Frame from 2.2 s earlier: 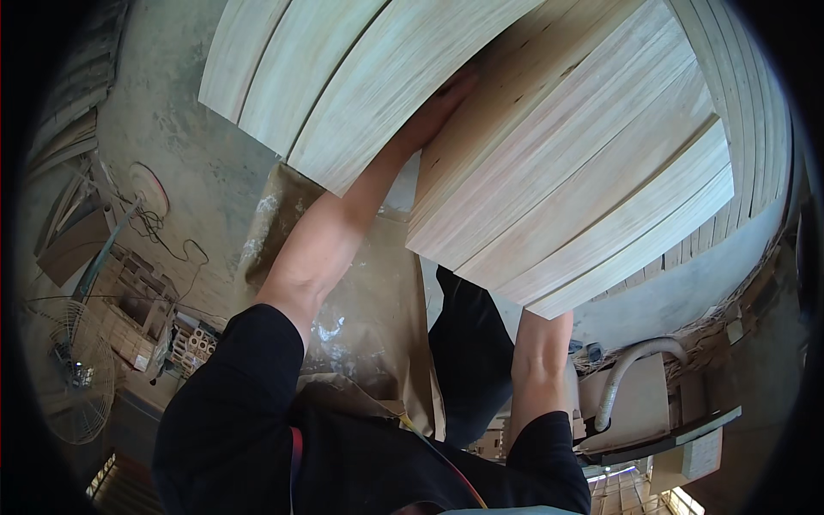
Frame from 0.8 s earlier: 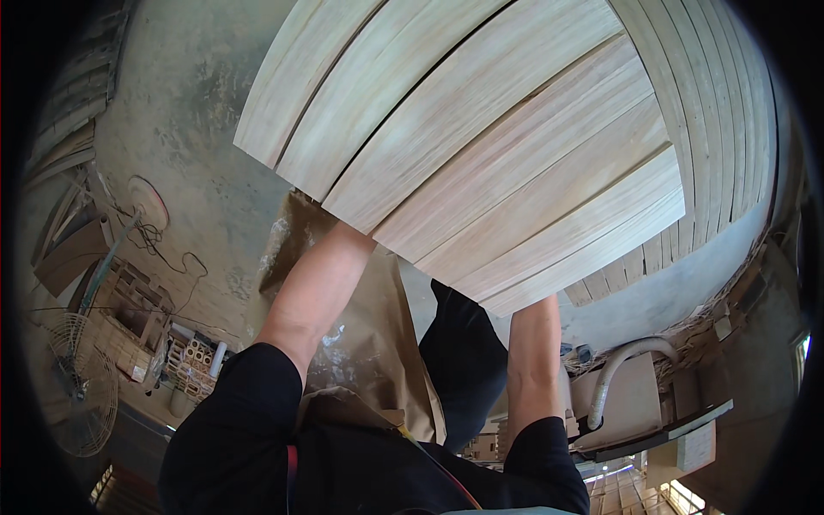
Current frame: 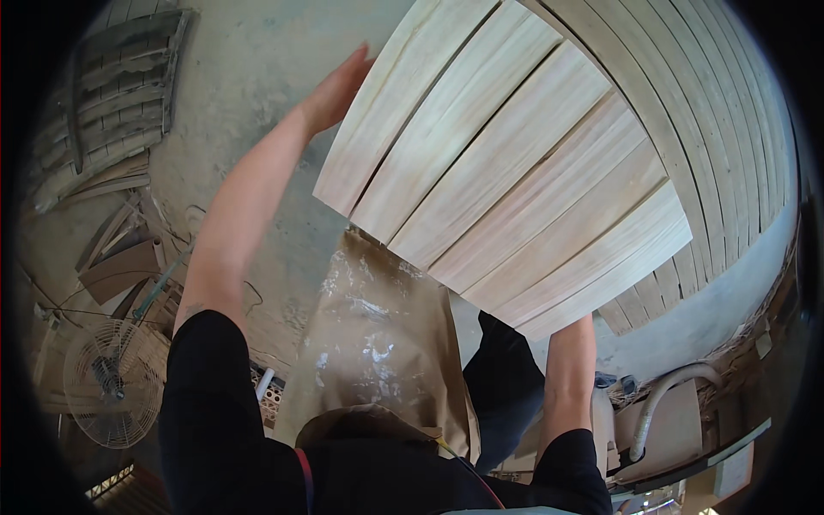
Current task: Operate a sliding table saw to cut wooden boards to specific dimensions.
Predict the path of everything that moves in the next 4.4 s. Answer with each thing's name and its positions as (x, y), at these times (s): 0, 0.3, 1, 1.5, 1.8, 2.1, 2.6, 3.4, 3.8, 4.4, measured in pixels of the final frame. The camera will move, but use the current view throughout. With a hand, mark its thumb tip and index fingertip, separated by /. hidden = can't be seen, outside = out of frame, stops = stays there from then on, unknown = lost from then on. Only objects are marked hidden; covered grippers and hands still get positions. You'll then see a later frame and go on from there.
bundle of pale wooden slats: (444, 129) (463, 135) (476, 150) (476, 150) (476, 150) (476, 150) (476, 150) hidden hidden hidden
left hand: (366, 56)/(396, 65) (400, 72)/(425, 85) (408, 36)/(426, 47) (410, 26)/(426, 52) (281, 71)/(335, 92) (228, 216)/(252, 225) (479, 321)/(445, 287) (638, 438)/(634, 418) (683, 418)/(682, 404) (696, 477)/(691, 462)
right hand: (601, 230)/(577, 207) (605, 235)/(579, 213) (629, 250)/(614, 229) (638, 255)/(602, 223) (613, 304)/(582, 271) (560, 361)/(534, 341) (409, 416)/(393, 412) outside (598, 501)/(598, 496) (640, 493)/(640, 488)

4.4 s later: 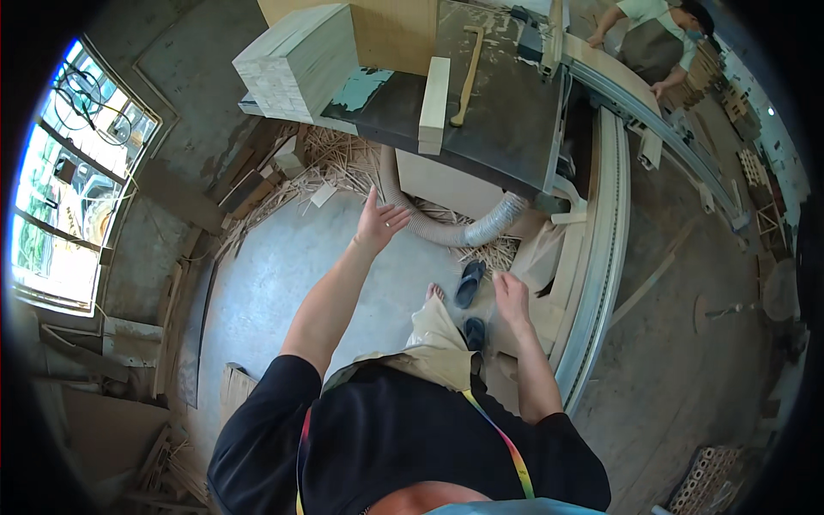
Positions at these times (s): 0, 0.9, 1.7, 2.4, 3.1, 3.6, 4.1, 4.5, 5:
hooked wooden push stick: (470, 75) (470, 75) (470, 75) (470, 75) (496, 51) (578, 76) (576, 82) (561, 70) (555, 89)
pale wooden strip: (434, 98) (370, 108) (341, 83) (338, 76) stops
left hand: (374, 189)/(394, 208) (324, 135)/(343, 149) (319, 134)/(326, 130) (324, 139)/(328, 145) (318, 133)/(325, 139) (356, 117)/(360, 122) (359, 87)/(361, 94) stops
right hand: (495, 281)/(494, 279) (384, 95)/(384, 108) (345, 74)/(354, 85) (404, 95)/(413, 94) (482, 111)/(486, 104) (547, 153)/(559, 141) (566, 135)/(575, 124) (562, 114)/(568, 104) (554, 135)/(559, 124)

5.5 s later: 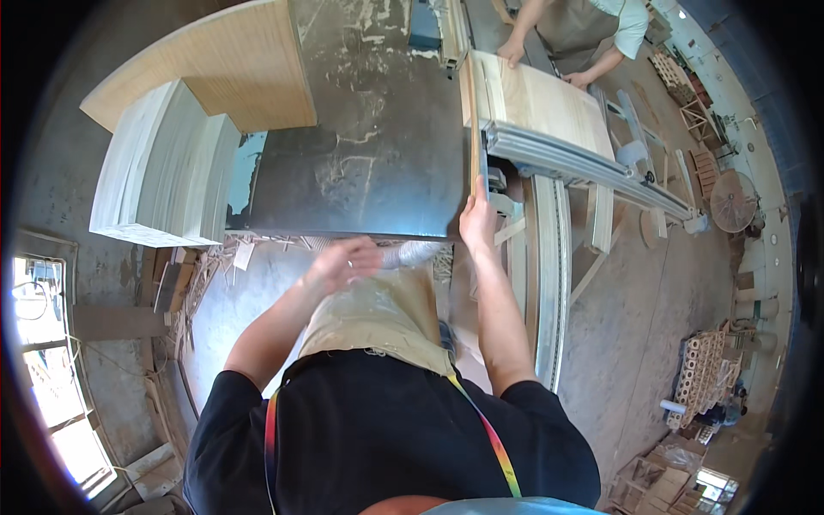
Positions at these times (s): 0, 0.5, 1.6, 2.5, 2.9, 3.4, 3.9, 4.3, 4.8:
hooked wooden push stick: (474, 135) (475, 212) (411, 230) (445, 242) (539, 215) (509, 116) (499, 147) (492, 201) (488, 281)
pale wooden strip: (469, 95) (480, 166) (212, 262) (214, 232) stops
pale wooden strip: hidden hidden hidden hidden hidden hidden hidden (490, 133) (490, 227)
left hand: (361, 240)/(372, 246) (458, 227)/(463, 246) (210, 326)/(221, 317) (214, 283)/(229, 301) (270, 306)/(269, 319) (317, 312)/(312, 326) (325, 309)/(318, 325) (397, 309)/(391, 315) (467, 284)/(470, 295)
right hand: (474, 199)/(481, 177) (467, 326)/(478, 303) (422, 312)/(424, 292) (448, 338)/(453, 317) (508, 302)/(522, 284) (510, 188)/(515, 169) (502, 201)/(507, 181) (486, 257)/(495, 235) (469, 378)/(482, 359)

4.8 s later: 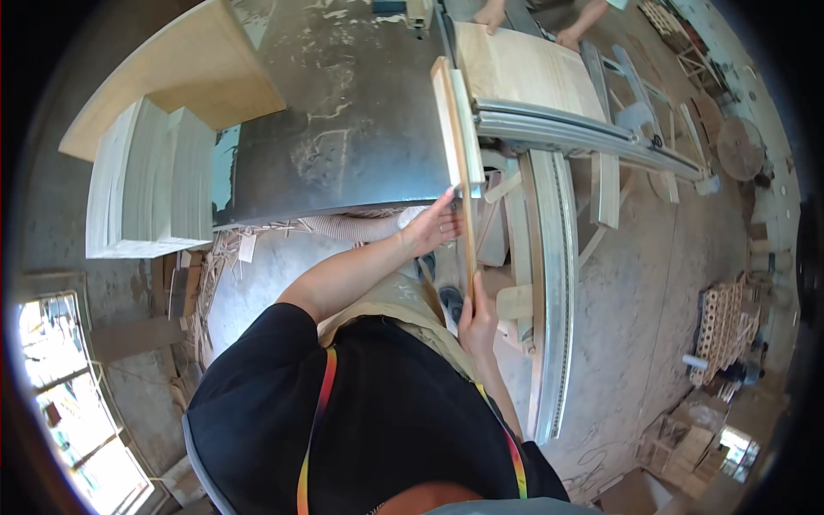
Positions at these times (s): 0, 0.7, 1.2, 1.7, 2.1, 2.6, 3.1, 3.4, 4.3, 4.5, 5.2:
hooked wooden push stick: (462, 174) (449, 134) (393, 176) (406, 188) (468, 154) (500, 87) (473, 74) (473, 112) (478, 257) (492, 236) (404, 245)
pale wooden strip: (461, 129) (363, 193) (183, 237) (173, 197) (173, 197) (173, 197) (173, 197) (173, 197) (173, 197) (173, 197) hidden
pale wooden strip: hidden hidden hidden hidden hidden hidden hidden (465, 70) (474, 211) (468, 214) (203, 301)
left hand: (449, 194)/(459, 213) (332, 263)/(341, 265) (176, 316)/(189, 305) (163, 297)/(182, 288) (197, 271)/(203, 292) (232, 244)/(230, 242) (186, 171)/(205, 171) (202, 174)/(224, 171) (472, 248)/(484, 259) (472, 261)/(477, 265) (203, 380)/(213, 364)
right hand: (469, 302)/(479, 275) (463, 266)/(468, 240) (421, 271)/(422, 249) (435, 293)/(437, 269) (473, 283)/(481, 259) (507, 180)/(515, 155) (487, 135)/(488, 112) (477, 186)/(483, 159) (477, 373)/(487, 354) (488, 367)/(498, 347) (426, 323)/(428, 301)

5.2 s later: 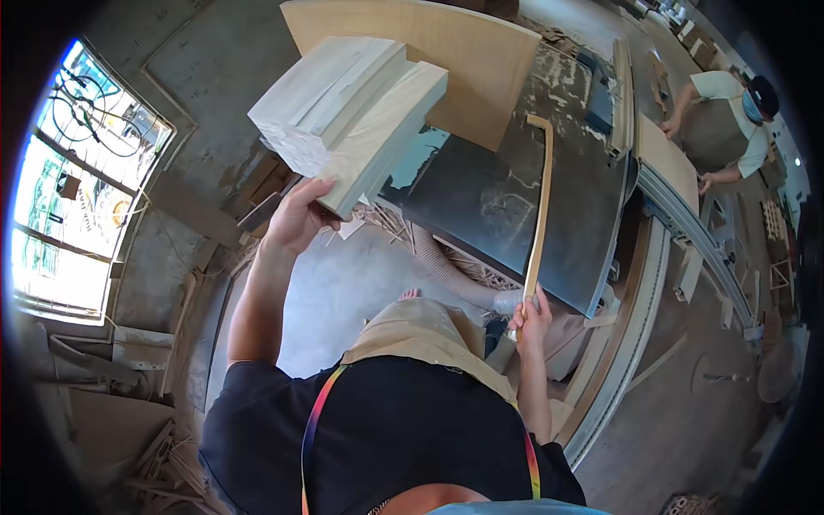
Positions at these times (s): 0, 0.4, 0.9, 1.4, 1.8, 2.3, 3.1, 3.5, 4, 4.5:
hooked wooden push stick: (543, 219) (546, 219) (583, 224) (648, 202) (639, 151) (626, 197) (591, 295) (619, 275) (553, 228) (545, 209)
pale wooden strip: (382, 135) (363, 115) (379, 84) stops
pale wooden strip: hidden hidden hidden hidden hidden (630, 164) (614, 257) (593, 268) (449, 200) (396, 173)
left hand: (330, 182)/(347, 183) (313, 161)/(330, 165) (349, 163)/(340, 193) (348, 144)/(343, 172) (390, 233)/(377, 248) (481, 258)/(465, 266) (583, 295)/(575, 315) (568, 299)/(560, 307) (405, 238)/(411, 244) (367, 209)/(373, 219)
right hand: (530, 300)/(537, 284) (529, 306)/(538, 289) (555, 330)/(567, 311) (620, 275)/(633, 257) (631, 207)/(636, 191) (608, 252)/(618, 235) (541, 395)/(561, 380) (567, 388)/(585, 372) (537, 313)/(546, 297) (529, 296)/(536, 281)

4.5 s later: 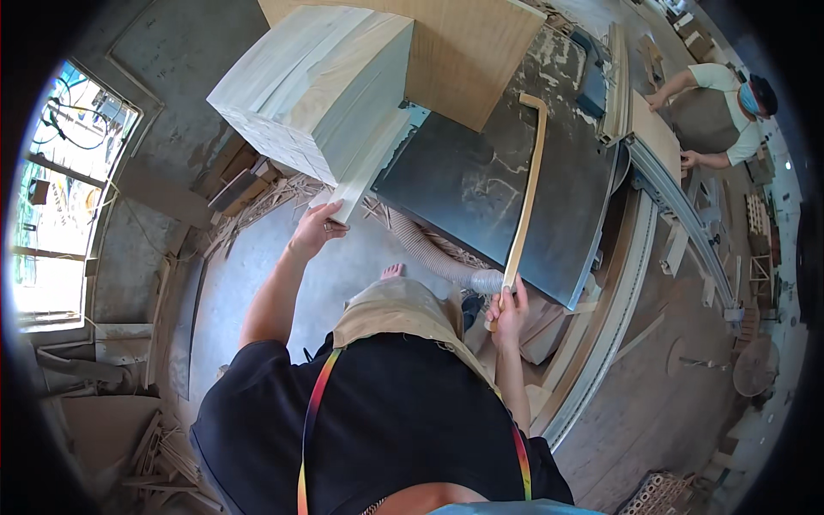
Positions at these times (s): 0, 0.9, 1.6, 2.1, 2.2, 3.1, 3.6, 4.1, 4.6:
hooked wooden push stick: (530, 200) (625, 221) (630, 138) (610, 186) (607, 197) (569, 300) (597, 245) (525, 202) (526, 207)
pale wooden strip: (367, 165) (385, 136) (385, 136) (385, 136) (385, 136) (385, 136) (385, 136) hidden hidden
pale wooden strip: hidden hidden hidden (617, 157) (617, 167) (591, 267) (540, 253) (390, 159) (393, 128)
left hand: (337, 202)/(344, 210) (357, 209)/(361, 217) (366, 238)/(366, 243) (403, 238)/(399, 247) (416, 245)/(411, 252) (565, 293)/(558, 310) (500, 271)/(493, 282) (345, 208)/(355, 220) (342, 172)/(357, 187)
right hand: (507, 291)/(516, 274) (572, 315)/(590, 301) (618, 195)/(625, 180) (588, 242)/(599, 227) (582, 250)/(595, 235) (513, 402)/(529, 389) (557, 341)/(569, 325) (509, 293)/(517, 276) (508, 296)/(518, 278)

